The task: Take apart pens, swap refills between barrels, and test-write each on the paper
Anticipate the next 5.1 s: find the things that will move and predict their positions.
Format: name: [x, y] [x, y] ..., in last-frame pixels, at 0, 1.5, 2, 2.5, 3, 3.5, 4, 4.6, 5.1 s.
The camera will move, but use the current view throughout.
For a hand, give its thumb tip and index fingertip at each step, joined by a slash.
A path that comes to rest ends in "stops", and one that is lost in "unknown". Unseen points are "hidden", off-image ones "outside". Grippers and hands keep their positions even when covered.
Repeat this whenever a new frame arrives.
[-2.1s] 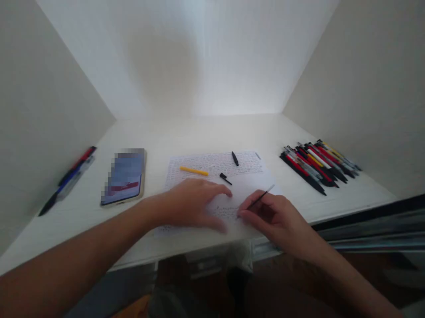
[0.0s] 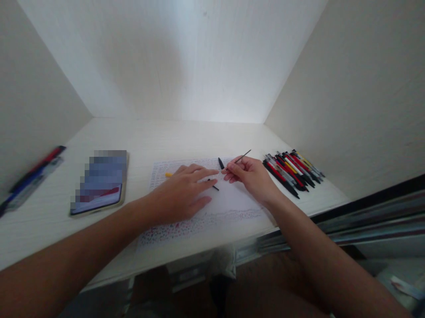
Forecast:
thin black ink refill: [240, 159] [233, 170] [233, 171] [235, 170] [235, 169] [236, 169] [234, 169] [249, 160] [260, 157]
left hand: [209, 197]/[219, 187] [206, 206]/[215, 194] [206, 206]/[215, 192] [206, 205]/[215, 192] [206, 205]/[216, 193] [206, 205]/[215, 193] [206, 205]/[216, 192] [187, 169]/[192, 170] [193, 178]/[195, 177]
right hand: [227, 164]/[227, 169] [224, 178]/[223, 178] [224, 178]/[223, 179] [225, 178]/[224, 179] [226, 177]/[225, 178] [227, 177]/[226, 178] [227, 177]/[225, 179] [237, 162]/[236, 163] [251, 156]/[244, 157]

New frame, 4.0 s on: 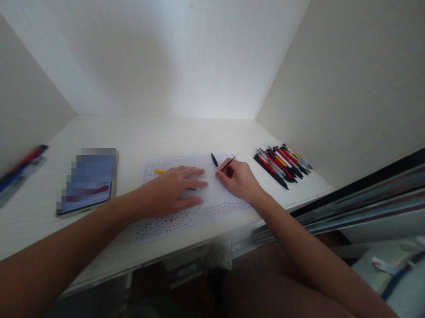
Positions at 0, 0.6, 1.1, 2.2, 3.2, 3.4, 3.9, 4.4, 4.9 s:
thin black ink refill: [228, 164] [242, 155] [253, 151] [208, 173] [218, 163] [216, 164] [216, 167] [259, 171] [282, 183]
black pen grip section: [214, 160] [214, 160] [214, 160] [214, 160] [214, 160] [214, 160] [214, 160] [217, 164] [235, 177]
left hand: [202, 200]/[211, 187] [181, 165]/[186, 167] [188, 174]/[190, 173] [192, 171]/[197, 167] [193, 173]/[195, 175] [193, 173]/[197, 175] [195, 171]/[195, 168] [209, 162]/[217, 166] [231, 176]/[235, 177]
right hand: [221, 172]/[220, 174] [230, 157]/[230, 158] [244, 151]/[238, 152] [198, 174]/[195, 170] [215, 158]/[207, 166] [212, 160]/[205, 171] [202, 169]/[198, 169] [253, 168]/[270, 158] [272, 184]/[296, 167]

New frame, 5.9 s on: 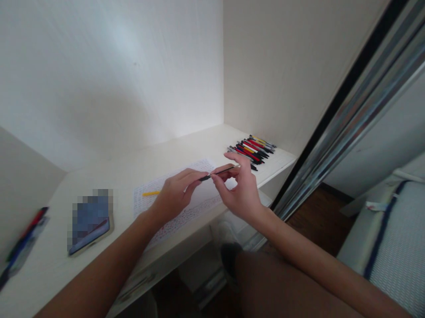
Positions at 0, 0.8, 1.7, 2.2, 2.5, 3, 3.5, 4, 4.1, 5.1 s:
thin black ink refill: [222, 171] [207, 169] [172, 153] [142, 155] [135, 156] [109, 157] [122, 160] [129, 162] [129, 162] [125, 163]
black pen grip section: [205, 178] [204, 178] [169, 164] [147, 162] [142, 164] [111, 163] [124, 169] [131, 171] [131, 171] [127, 172]
left hand: [200, 181]/[207, 175] [205, 186]/[207, 183] [170, 177]/[175, 165] [155, 168]/[154, 166] [151, 167]/[149, 164] [122, 167]/[119, 169] [145, 173]/[134, 174] [153, 177]/[139, 177] [153, 178]/[139, 176] [159, 173]/[137, 176]
right hand: [215, 178]/[222, 155] [206, 161]/[203, 157] [167, 148]/[166, 136] [163, 153]/[164, 156] [174, 174]/[170, 177] [178, 176]/[172, 180] [196, 154]/[196, 157] [175, 173]/[171, 174] [176, 172]/[173, 175] [163, 172]/[161, 171]

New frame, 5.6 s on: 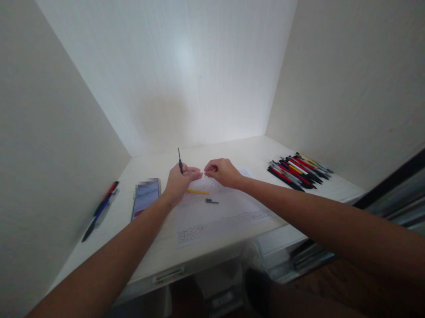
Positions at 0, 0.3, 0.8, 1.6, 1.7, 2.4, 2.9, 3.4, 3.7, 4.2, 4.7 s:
thin black ink refill: [179, 158] [181, 158] [182, 159] [185, 159] [185, 160] [202, 174] [199, 167] [201, 168] [201, 168] [203, 169] [189, 161]
black pen grip section: [181, 167] [182, 167] [182, 167] [184, 167] [184, 168] [195, 179] [195, 177] [197, 177] [197, 178] [198, 177] [190, 170]
yellow pen barrel: [198, 192] [198, 192] [198, 192] [198, 192] [198, 192] [201, 192] [204, 199] [204, 202] [203, 200] [204, 200] [208, 181]
left hand: [203, 174]/[188, 173] [203, 175]/[187, 174] [204, 176]/[191, 174] [204, 178]/[193, 173] [205, 178]/[193, 174] [201, 192]/[200, 190] [204, 201]/[195, 194] [205, 204]/[196, 194] [206, 200]/[199, 193] [207, 199]/[203, 195] [208, 175]/[197, 177]
right hand: [207, 173]/[205, 173] [207, 174]/[204, 175] [207, 175]/[205, 176] [206, 176]/[202, 176] [207, 176]/[202, 176] [216, 180]/[215, 178] [218, 184]/[218, 180] [220, 189]/[219, 187] [221, 193]/[219, 190] [222, 191]/[219, 190] [225, 190]/[224, 189]

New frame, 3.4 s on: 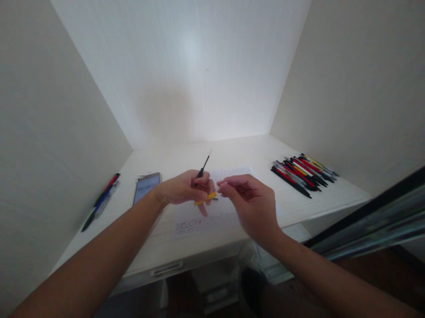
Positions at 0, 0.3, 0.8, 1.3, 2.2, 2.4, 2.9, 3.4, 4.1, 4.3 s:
thin black ink refill: [205, 163] [205, 164] [207, 165] [193, 156] [189, 157] [190, 156] [192, 156] [205, 166] [212, 164] [214, 165]
black pen grip section: [201, 173] [200, 173] [201, 173] [194, 165] [192, 167] [193, 166] [194, 167] [206, 175] [208, 173] [203, 174]
yellow pen barrel: [207, 199] [205, 197] [206, 197] [211, 178] [220, 172] [221, 172] [222, 174] [237, 184] [235, 176] [235, 168]
left hand: [208, 201]/[199, 190] [209, 197]/[202, 189] [210, 196]/[205, 192] [212, 172]/[200, 173] [216, 172]/[201, 172] [217, 173]/[201, 173] [218, 174]/[202, 175] [231, 182]/[214, 185] [224, 173]/[214, 184] [213, 167]/[208, 181]
right hand: [224, 187]/[223, 184] [225, 190]/[223, 187] [225, 189]/[223, 187] [228, 187]/[228, 186] [240, 176]/[244, 175] [241, 175]/[246, 174] [242, 174]/[244, 173] [236, 173]/[241, 162] [234, 166]/[230, 161] [231, 171]/[230, 170]

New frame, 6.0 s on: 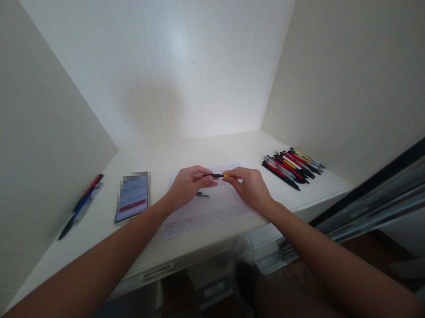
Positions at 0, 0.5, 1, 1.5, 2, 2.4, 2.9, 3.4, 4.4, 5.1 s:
black pen grip section: [216, 176] [214, 179] [218, 180] [218, 179] [213, 181] [210, 175] [211, 175] [208, 174] [220, 173] [226, 181]
yellow pen barrel: [228, 177] [225, 180] [226, 181] [224, 188] [222, 197] [217, 183] [217, 184] [220, 195] [247, 172] [256, 173]
left hand: [214, 179]/[214, 178] [209, 173]/[204, 191] [214, 178]/[210, 189] [214, 180]/[215, 178] [213, 174]/[215, 177] [207, 169]/[209, 170] [209, 167]/[210, 168] [207, 166]/[208, 171] [216, 178]/[216, 179] [221, 198]/[224, 181]
right hand: [225, 178]/[221, 177] [226, 181]/[221, 182] [228, 183]/[223, 183] [225, 182]/[223, 191] [217, 188]/[215, 201] [216, 187]/[217, 197] [218, 186]/[217, 201] [215, 183]/[215, 198] [232, 173]/[227, 169] [233, 172]/[236, 179]

